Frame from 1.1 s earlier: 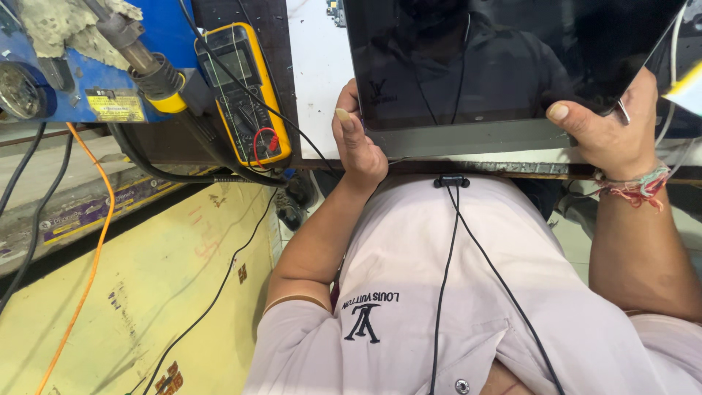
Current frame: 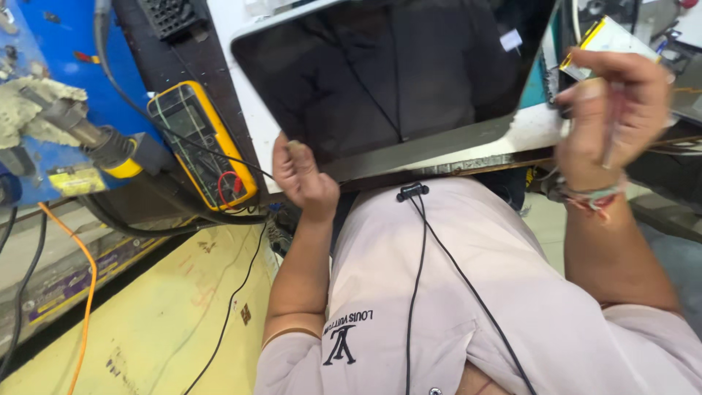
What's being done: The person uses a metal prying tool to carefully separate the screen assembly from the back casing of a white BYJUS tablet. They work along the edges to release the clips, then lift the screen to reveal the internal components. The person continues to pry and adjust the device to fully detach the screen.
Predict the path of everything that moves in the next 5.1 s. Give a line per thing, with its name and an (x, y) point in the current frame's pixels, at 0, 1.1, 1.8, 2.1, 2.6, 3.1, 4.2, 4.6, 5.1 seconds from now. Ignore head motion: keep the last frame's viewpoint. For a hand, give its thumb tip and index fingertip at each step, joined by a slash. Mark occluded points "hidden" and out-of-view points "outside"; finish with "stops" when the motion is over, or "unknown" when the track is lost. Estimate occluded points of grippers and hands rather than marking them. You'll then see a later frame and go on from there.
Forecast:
white tablet with black screen: (395, 88) (333, 124) (336, 121) (356, 119) stops
flat silver battery with yellow edge: (612, 48) hidden hidden (534, 193) (492, 194) (500, 190) (521, 182) (531, 173) (526, 175)
red metal tweezers: (612, 121) (641, 349) (671, 369) (579, 174) (536, 177) (543, 179) (600, 204) (587, 186) (575, 182)
left hand: (297, 145)/(302, 134) (256, 167)/(252, 130) (244, 166)/(220, 145) (383, 242)/(386, 220) (443, 176)/(451, 179) (448, 173)/(457, 165) (456, 177)/(477, 171) (455, 178)/(462, 135) (459, 176)/(464, 139)
right hand: (570, 84)/(598, 50) outside/(675, 373) (697, 373)/(638, 381) (603, 211)/(552, 170) (550, 198)/(504, 166) (553, 187)/(503, 162) (541, 187)/(542, 170) (562, 170)/(550, 158) (554, 171)/(537, 161)

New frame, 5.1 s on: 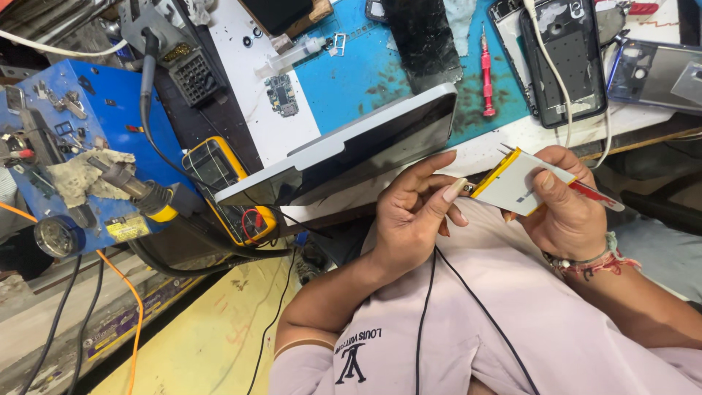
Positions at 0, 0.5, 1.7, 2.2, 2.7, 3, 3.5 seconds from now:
flat silver battery with yellow edge: (519, 183) (514, 181) (558, 357) (564, 357) (492, 234) (487, 232) (519, 276)
red metal tweezers: (573, 184) (569, 181) (669, 362) (583, 273) (534, 222) (535, 222) (571, 255)
left hand: (451, 192)/(452, 157) (453, 195)/(448, 155) (455, 224)/(439, 197) (435, 267)/(431, 227) (421, 242)/(419, 231) (430, 244)/(425, 237) (431, 266)/(444, 235)
right hand: (547, 176)/(533, 168) (544, 173)/(532, 168) outside (630, 330)/(608, 326) (489, 247)/(505, 228) (487, 243)/(500, 223) (540, 272)/(528, 258)

